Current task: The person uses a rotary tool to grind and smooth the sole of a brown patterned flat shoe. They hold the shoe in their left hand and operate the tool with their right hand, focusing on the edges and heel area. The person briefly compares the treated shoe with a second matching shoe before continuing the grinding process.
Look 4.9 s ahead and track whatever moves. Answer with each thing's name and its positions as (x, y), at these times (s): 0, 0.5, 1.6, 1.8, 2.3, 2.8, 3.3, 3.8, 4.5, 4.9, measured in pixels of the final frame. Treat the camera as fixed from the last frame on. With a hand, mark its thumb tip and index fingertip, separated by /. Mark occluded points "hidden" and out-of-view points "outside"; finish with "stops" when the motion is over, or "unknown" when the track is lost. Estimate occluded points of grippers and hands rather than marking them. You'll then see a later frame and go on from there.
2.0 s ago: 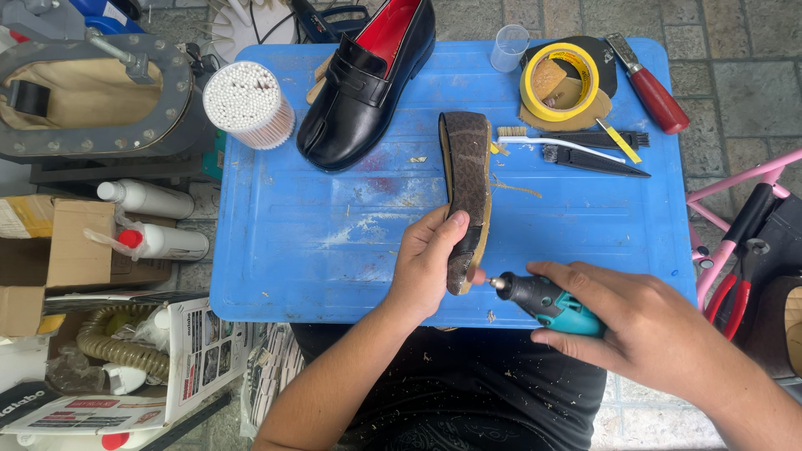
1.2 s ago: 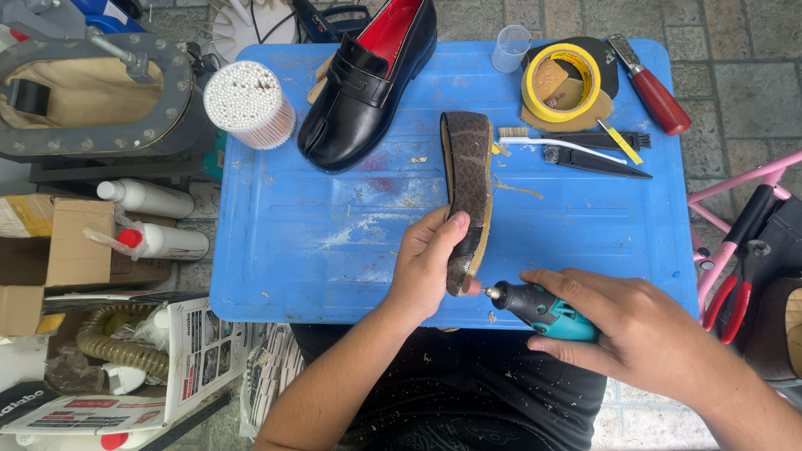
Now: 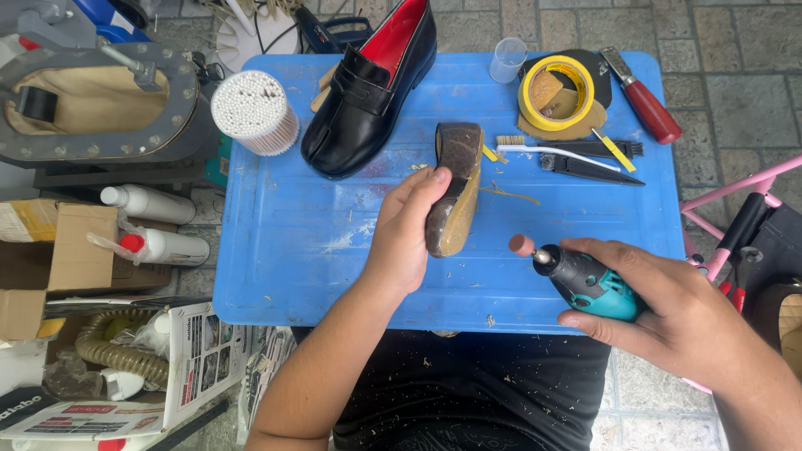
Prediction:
brown patterned flat shoe: (456, 188) (473, 178) (452, 262) (452, 341) (458, 348) stops
teal and black rotary tool: (601, 291) (592, 232) (651, 261) (611, 300) (574, 309) (562, 305) stops
left hand: (437, 176)/(459, 186) (476, 132)/(492, 162) (440, 223)/(454, 236) (455, 306)/(466, 301) (469, 343)/(445, 263) (470, 351)/(476, 278) (469, 349)/(476, 276) stops
right hand: (567, 329)/(566, 250) (553, 267)/(561, 180) (618, 294)/(638, 217) (584, 337)/(574, 265) (548, 347)/(529, 279) (542, 342)/(517, 273) (537, 345)/(516, 272) (535, 346)/(513, 272) (544, 347)/(517, 281) (532, 346)/(512, 279)

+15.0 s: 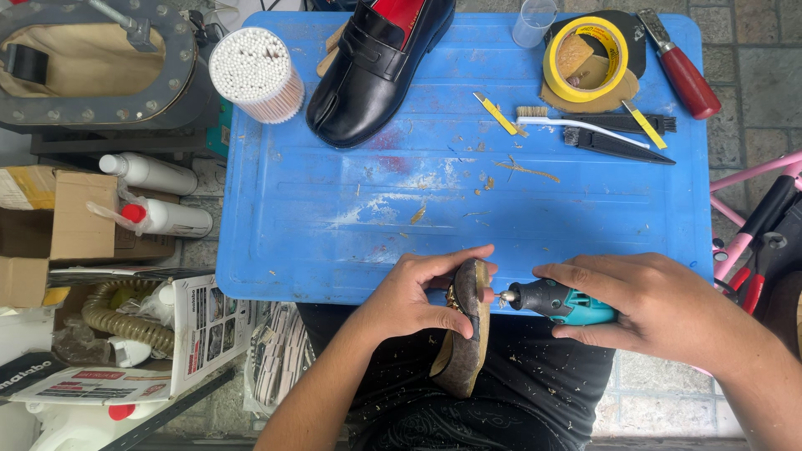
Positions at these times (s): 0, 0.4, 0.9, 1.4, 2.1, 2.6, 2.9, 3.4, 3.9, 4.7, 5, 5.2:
right hand: (560, 343)/(537, 273) (561, 348)/(537, 278) (560, 349)/(536, 280) (561, 352)/(535, 284) (564, 359)/(534, 288) (555, 333)/(538, 268) (554, 343)/(535, 274) (555, 338)/(536, 272) (557, 344)/(536, 274) (555, 336)/(535, 269) (556, 351)/(532, 284) (557, 350)/(532, 284)

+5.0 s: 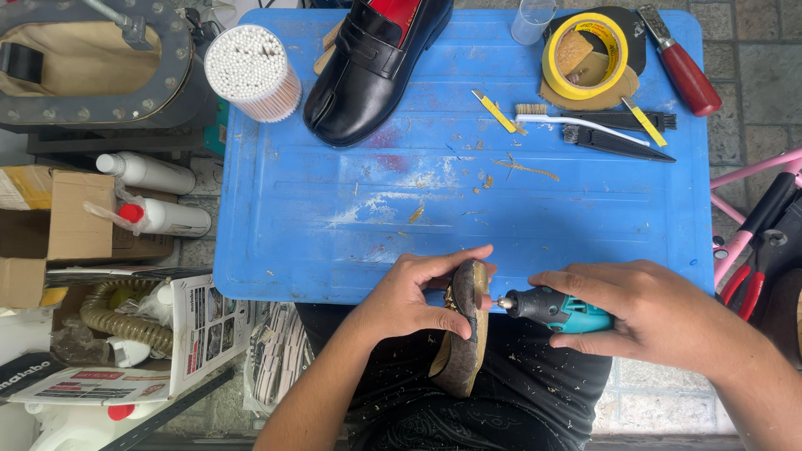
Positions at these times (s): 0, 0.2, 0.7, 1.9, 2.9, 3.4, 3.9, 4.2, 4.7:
brown patterned flat shoe: (465, 332) (465, 332) (465, 332) (464, 333) (449, 329) (442, 330) (445, 326) (446, 327) (457, 322)
teal and black rotary tool: (576, 313) (579, 313) (577, 308) (579, 315) (619, 290) (636, 279) (635, 281) (639, 285) (643, 285)
left hand: (468, 338)/(489, 250) (469, 337)/(490, 251) (468, 336)/(491, 252) (471, 339)/(491, 252) (439, 308)/(475, 270) (435, 268)/(468, 278) (458, 267)/(473, 270) (453, 246)/(462, 268) (433, 232)/(426, 223)
right hand: (557, 352)/(532, 285) (558, 352)/(533, 285) (564, 347)/(531, 277) (559, 351)/(534, 286) (593, 326)/(576, 267) (667, 260)/(605, 235) (661, 267)/(600, 232) (659, 274)/(602, 233) (663, 275)/(609, 232)

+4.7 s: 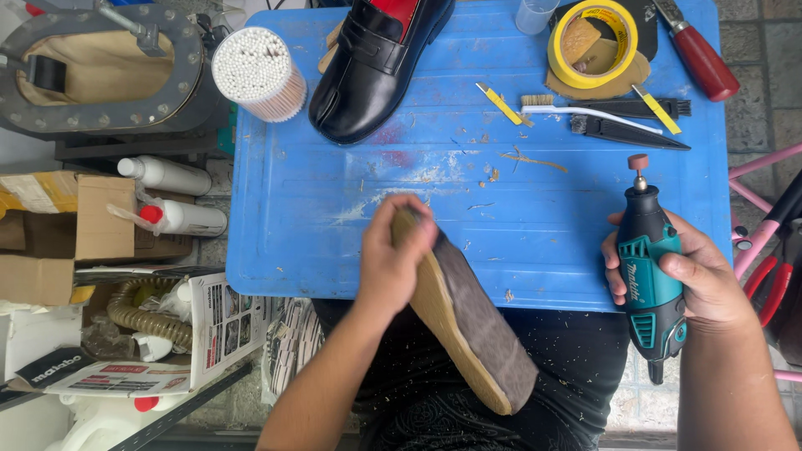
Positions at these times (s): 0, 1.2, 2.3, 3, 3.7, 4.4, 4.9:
brown patterned flat shoe: (461, 311) (443, 192) (412, 142) (401, 161) (503, 116) (466, 68) (441, 27)
teal and black rotary tool: (650, 272) (598, 161) (579, 180) (566, 195) (594, 148) stops
brown patterned flat shoe: (800, 299) (800, 299) hidden hidden hidden (669, 146) (657, 52)
left hand: (435, 223)/(429, 214) (547, 269)/(508, 202) (398, 104)/(423, 94) (331, 113)/(399, 93) (364, 95)/(437, 90) (414, 108)/(426, 116) (446, 136)/(426, 72)
right hand: (671, 260)/(616, 219) (647, 118)/(604, 100) (571, 217)/(565, 151) (562, 226)/(541, 160) (618, 125)/(627, 52) (639, 178)/(672, 166) (703, 136)/(634, 101)

